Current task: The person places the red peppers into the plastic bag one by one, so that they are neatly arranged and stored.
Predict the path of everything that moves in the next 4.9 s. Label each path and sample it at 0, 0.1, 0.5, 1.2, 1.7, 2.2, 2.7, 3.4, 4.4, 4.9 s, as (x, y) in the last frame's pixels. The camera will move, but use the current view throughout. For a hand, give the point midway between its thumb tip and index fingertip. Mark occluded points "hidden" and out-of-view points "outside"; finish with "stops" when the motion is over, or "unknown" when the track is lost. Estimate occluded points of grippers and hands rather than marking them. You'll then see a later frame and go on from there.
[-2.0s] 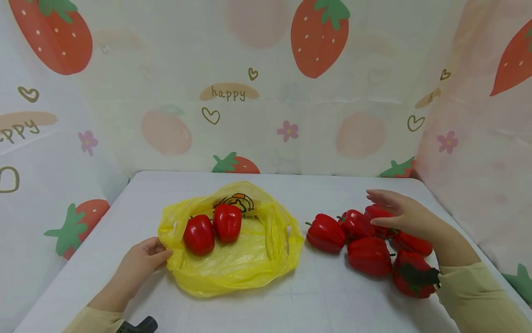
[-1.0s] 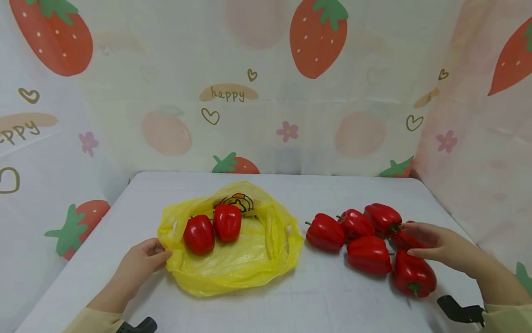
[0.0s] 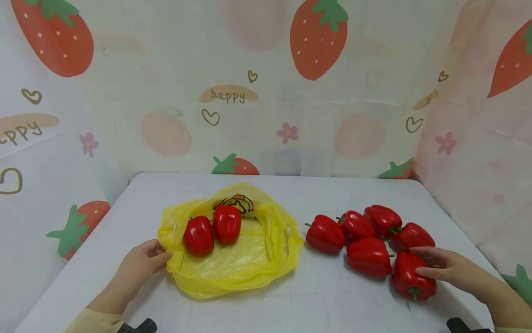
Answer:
red bell pepper: (414, 276) (414, 276) (414, 276) (413, 276) (412, 276) (418, 272) (416, 255) (397, 231) (365, 214) (344, 208)
right hand: (400, 254) (401, 255) (403, 259) (402, 260) (400, 260) (405, 257) (405, 243) (386, 221) (358, 205) (338, 200)

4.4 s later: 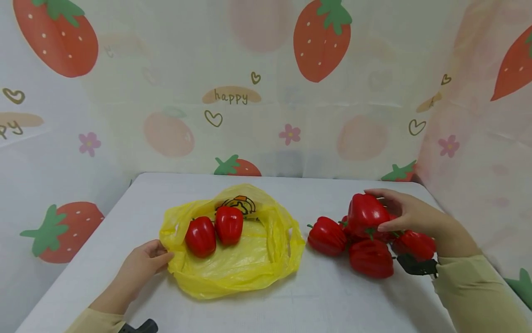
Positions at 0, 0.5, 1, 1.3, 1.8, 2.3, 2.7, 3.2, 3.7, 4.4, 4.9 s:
red bell pepper: (368, 216) (347, 210) (320, 209) (304, 211) (278, 215) (262, 220) (256, 221) (256, 221) (254, 222) (254, 225) (254, 227)
right hand: (360, 207) (341, 202) (314, 201) (299, 203) (275, 206) (259, 210) (254, 212) (253, 213) stops

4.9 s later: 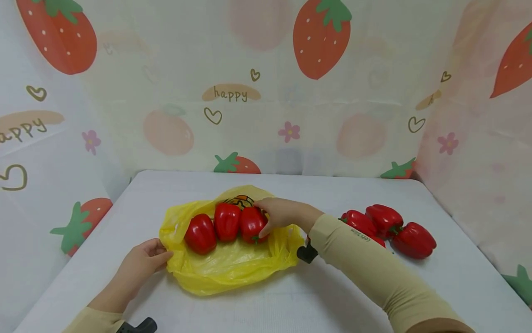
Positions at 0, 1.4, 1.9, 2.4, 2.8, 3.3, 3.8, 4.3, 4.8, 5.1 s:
red bell pepper: (372, 254) (372, 254) (372, 254) (372, 254) (372, 254) (372, 260) (377, 268) stops
right hand: (253, 215) (294, 220) (321, 226) (346, 231) (356, 235) (362, 242) (364, 247) stops

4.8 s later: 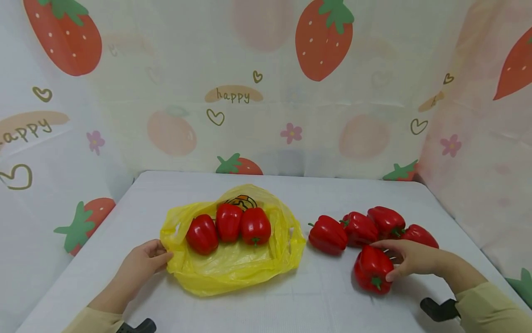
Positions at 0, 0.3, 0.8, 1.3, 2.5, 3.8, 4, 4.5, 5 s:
red bell pepper: (374, 270) (375, 268) (370, 260) (344, 244) (268, 237) (225, 250) (223, 249) (215, 249) (212, 255)
right hand: (367, 254) (367, 252) (364, 246) (338, 233) (266, 227) (225, 237) (223, 237) (216, 236) (213, 244)

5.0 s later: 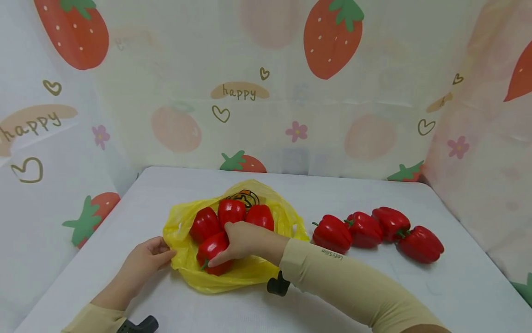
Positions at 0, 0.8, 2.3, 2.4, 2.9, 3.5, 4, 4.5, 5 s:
right hand: (217, 242) (226, 245) (286, 212) (293, 212) (321, 212) (329, 220) (329, 228) (327, 233) (327, 232)

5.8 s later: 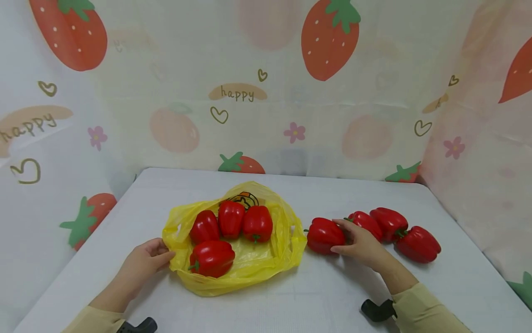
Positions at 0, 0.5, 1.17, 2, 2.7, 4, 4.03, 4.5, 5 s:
red bell pepper: (326, 236) (324, 226) (311, 206) (269, 224) (258, 250) (240, 250) (240, 250) (236, 250) (241, 251)
right hand: (324, 229) (322, 221) (310, 203) (273, 218) (260, 241) (251, 242) (251, 242) (247, 242) (255, 231)

